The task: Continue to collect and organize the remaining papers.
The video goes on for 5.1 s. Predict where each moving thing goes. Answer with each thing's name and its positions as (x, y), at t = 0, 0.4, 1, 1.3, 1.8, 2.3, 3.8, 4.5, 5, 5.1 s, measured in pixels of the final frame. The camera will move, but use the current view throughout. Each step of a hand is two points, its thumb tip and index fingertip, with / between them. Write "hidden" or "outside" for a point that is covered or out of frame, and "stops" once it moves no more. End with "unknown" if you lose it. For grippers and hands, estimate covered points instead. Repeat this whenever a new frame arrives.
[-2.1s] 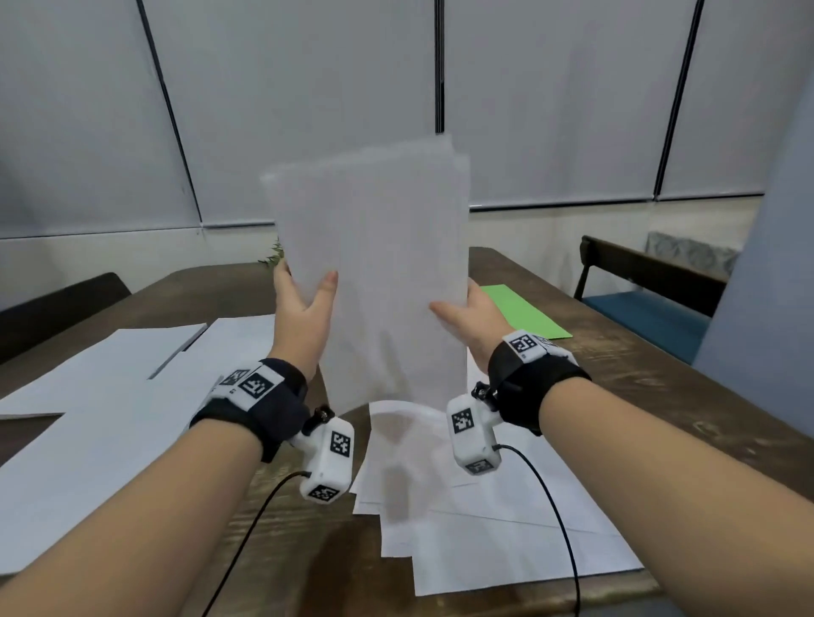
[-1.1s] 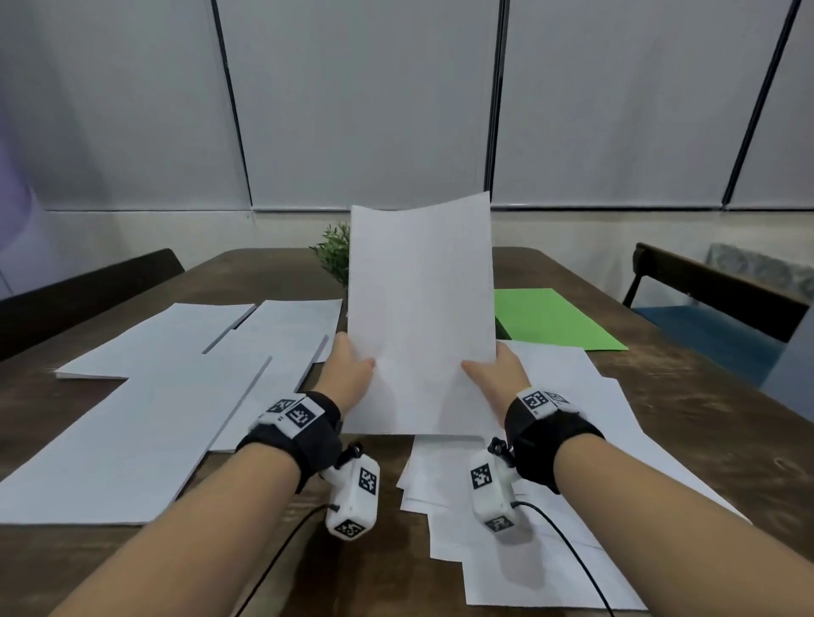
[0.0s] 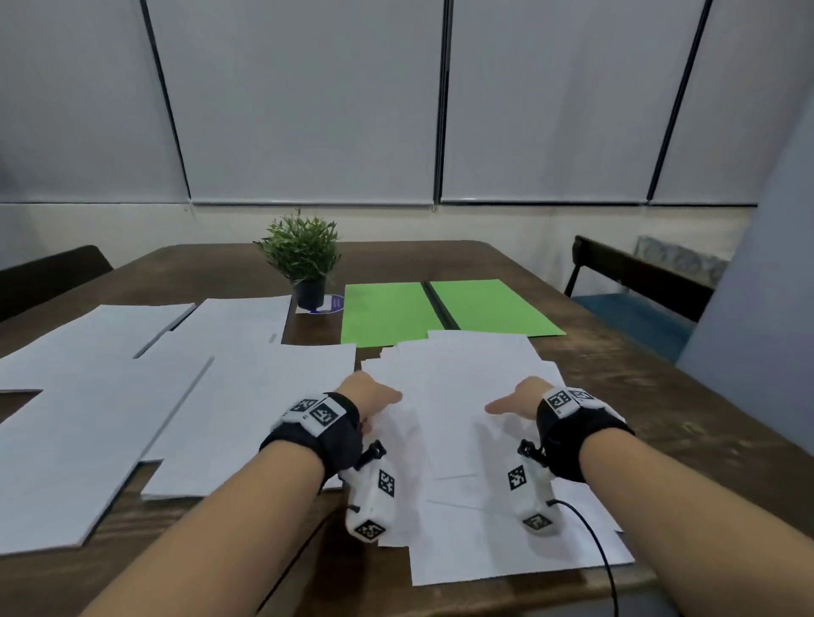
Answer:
bundle of white sheets: (458, 401) (459, 394) (446, 358) (432, 318) (417, 269) (402, 290) (355, 425) stops
few loose white sheets: hidden hidden hidden hidden hidden hidden hidden (471, 368) (439, 286) (421, 309)
left hand: (399, 396)/(385, 400) (437, 404)/(420, 404) (403, 389)/(392, 367) (386, 319)/(371, 292) (364, 272)/(349, 259) (362, 298)/(323, 279) (306, 416)/(275, 412) (311, 413)/(279, 416) (298, 344)/(280, 394) (286, 347)/(285, 410)
right hand: (477, 407)/(506, 403) (495, 429)/(511, 415) (488, 407)/(516, 411) (475, 330)/(487, 314) (465, 297)/(475, 277) (433, 327)/(450, 310) (448, 436)/(484, 424) (508, 368)/(523, 367) (502, 262)/(505, 257) (480, 288)/(485, 286)

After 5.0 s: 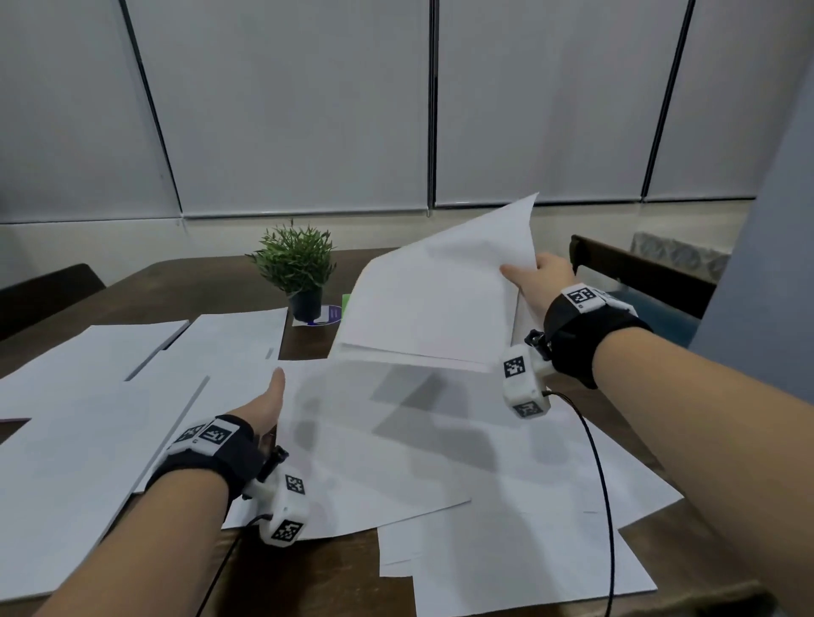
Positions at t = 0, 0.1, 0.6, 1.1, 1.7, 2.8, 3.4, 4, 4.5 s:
bundle of white sheets: (362, 445) (358, 447) (357, 445) (373, 440) (366, 445) (356, 434) (362, 268) (361, 307) (349, 294)
few loose white sheets: (439, 295) (421, 319) hidden hidden hidden hidden hidden hidden hidden
few loose white sheets: hidden hidden hidden (490, 403) (476, 313) hidden hidden hidden hidden
left hand: (294, 361)/(278, 413) (282, 365)/(283, 430) (316, 403)/(294, 415) (321, 425)/(290, 429) (318, 421)/(289, 429) (318, 422)/(306, 417) (315, 276)/(284, 258) (296, 247)/(247, 215) (280, 272)/(264, 263)
right hand: (503, 268)/(506, 263) (481, 296)/(486, 293) (418, 401)/(443, 406) (489, 427)/(525, 406) (515, 317)/(523, 307) (401, 408)/(425, 408) (422, 288)/(422, 266) (406, 287)/(426, 267) (409, 307)/(414, 281)

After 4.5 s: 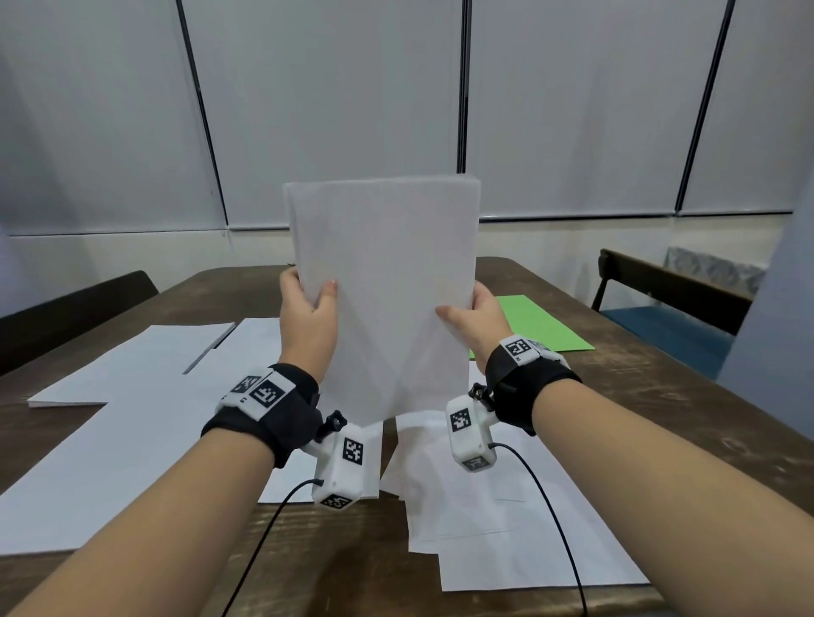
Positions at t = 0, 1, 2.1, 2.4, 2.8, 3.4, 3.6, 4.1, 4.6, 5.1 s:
stack of white paper: (293, 477) hidden (311, 435) (314, 401) (325, 311) (301, 340) (303, 342) (304, 379) (301, 419) (337, 413)
bundle of white sheets: (385, 299) (327, 428) hidden hidden hidden hidden hidden hidden hidden hidden
sheaf of white paper: hidden (516, 416) (516, 416) (516, 416) (516, 416) (516, 416) (516, 416) (516, 416) (516, 416) (485, 433)
left hand: (328, 279)/(314, 271) (283, 420)/(256, 422) (270, 431)/(261, 425) (270, 393)/(267, 384) (282, 306)/(274, 310) (270, 327)/(246, 308) (260, 331)/(245, 313) (265, 381)/(250, 384) (288, 409)/(266, 393) (443, 423)/(424, 432)
right hand: (438, 313)/(444, 289) (360, 432)/(382, 430) (377, 424)/(392, 419) (363, 399)/(385, 413) (372, 320)/(384, 305) (362, 346)/(380, 327) (377, 346)/(383, 335) (360, 394)/(361, 388) (366, 412)/(382, 410) (511, 433)/(540, 433)

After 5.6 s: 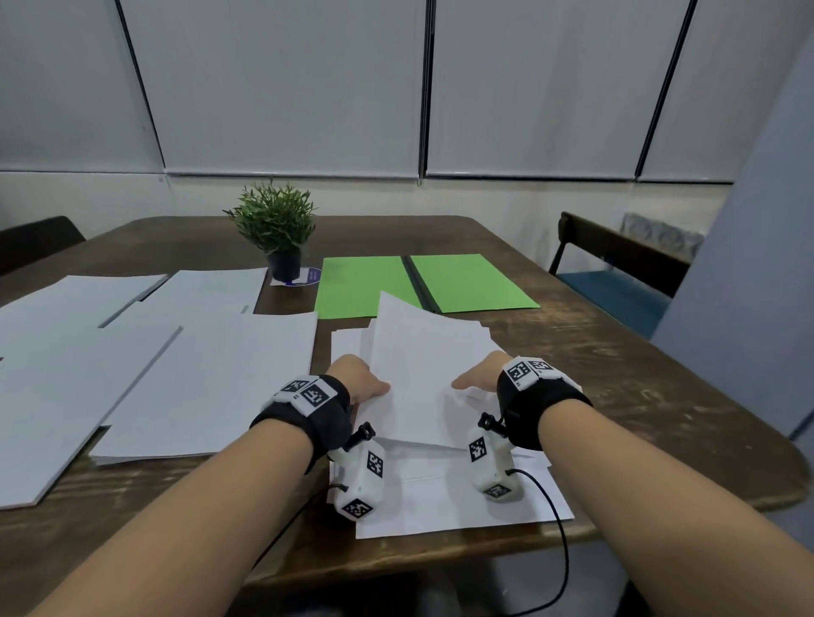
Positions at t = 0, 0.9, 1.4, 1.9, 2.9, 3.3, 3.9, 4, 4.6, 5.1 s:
sheaf of white paper: (426, 375) (367, 384) (365, 385) (362, 385) (369, 380) (373, 349) (280, 188) (287, 154) (384, 369) (381, 344)
few loose white sheets: hidden (458, 473) (466, 410) (458, 244) hidden hidden (381, 355) (381, 361) hidden hidden
left hand: (388, 386)/(370, 386) (306, 390)/(278, 390) unknown
right hand: (446, 390)/(466, 375) (451, 403)/(486, 388) (463, 374)/(492, 366) (482, 218)/(490, 199) (426, 372)/(448, 374) (441, 361)/(456, 364) (438, 375)/(448, 373) (439, 368)/(446, 373) (425, 343)/(438, 370) (438, 346)/(434, 325)

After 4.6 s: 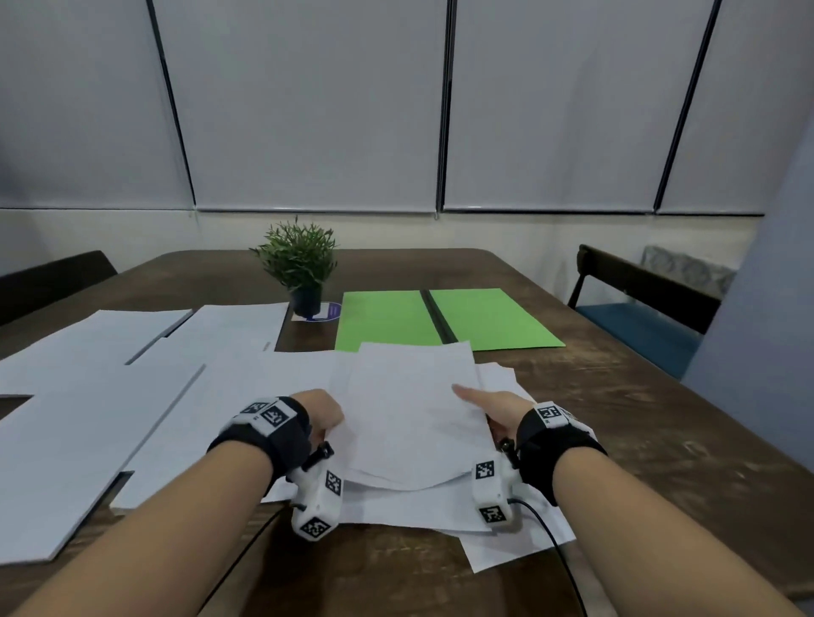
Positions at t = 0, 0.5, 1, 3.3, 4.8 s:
sheaf of white paper: (407, 413) (405, 388) (386, 281) (326, 421) (325, 420)
small pile of white sheets: (502, 528) (502, 528) (502, 528) (502, 528) (432, 444)
left hand: (338, 420)/(334, 418) (356, 354)/(331, 373) (336, 270)/(321, 238) (261, 412)/(248, 424) (272, 413)/(252, 429)
right hand: (449, 387)/(463, 414) (464, 392)/(459, 369) (447, 307)/(453, 293) (463, 442)/(506, 435) (489, 413)/(502, 424)

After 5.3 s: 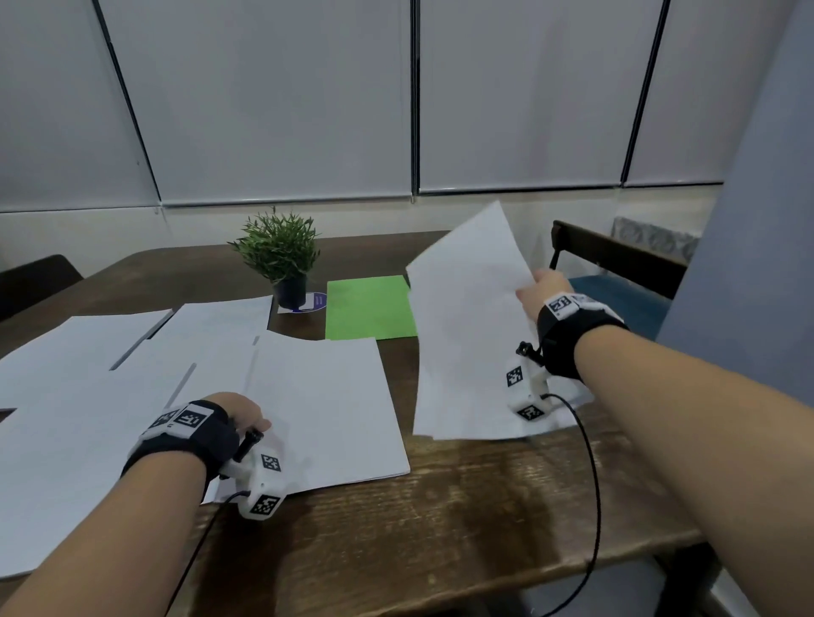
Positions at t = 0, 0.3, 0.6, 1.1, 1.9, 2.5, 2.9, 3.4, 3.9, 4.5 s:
stack of white paper: (210, 379) (210, 379) (210, 379) (210, 379) (210, 379) (210, 379) (210, 379) (210, 379) (210, 379) (170, 413)
sheaf of white paper: (318, 410) (321, 411) (306, 423) (343, 414) (345, 352) (377, 309) (385, 279) (379, 298) (365, 367) (331, 409)
small pile of white sheets: (477, 331) (449, 259) (377, 276) hidden hidden hidden hidden hidden hidden hidden
left hand: (270, 396)/(252, 409) (263, 404)/(251, 419) (250, 358)/(249, 401) (304, 389)/(275, 409) (286, 358)/(287, 342) (318, 282)/(281, 264) (326, 285)/(296, 261) (323, 337)/(315, 325) (233, 392)/(208, 390) (218, 391)/(197, 412)
right hand: (518, 289)/(516, 292) (459, 212)/(453, 204) (408, 216)/(402, 206) (393, 386)/(406, 391) (377, 347)/(408, 348) (416, 304)/(434, 283) (418, 297)/(429, 280) (419, 336)/(424, 321) (416, 370)/(418, 362) (387, 394)/(398, 398)

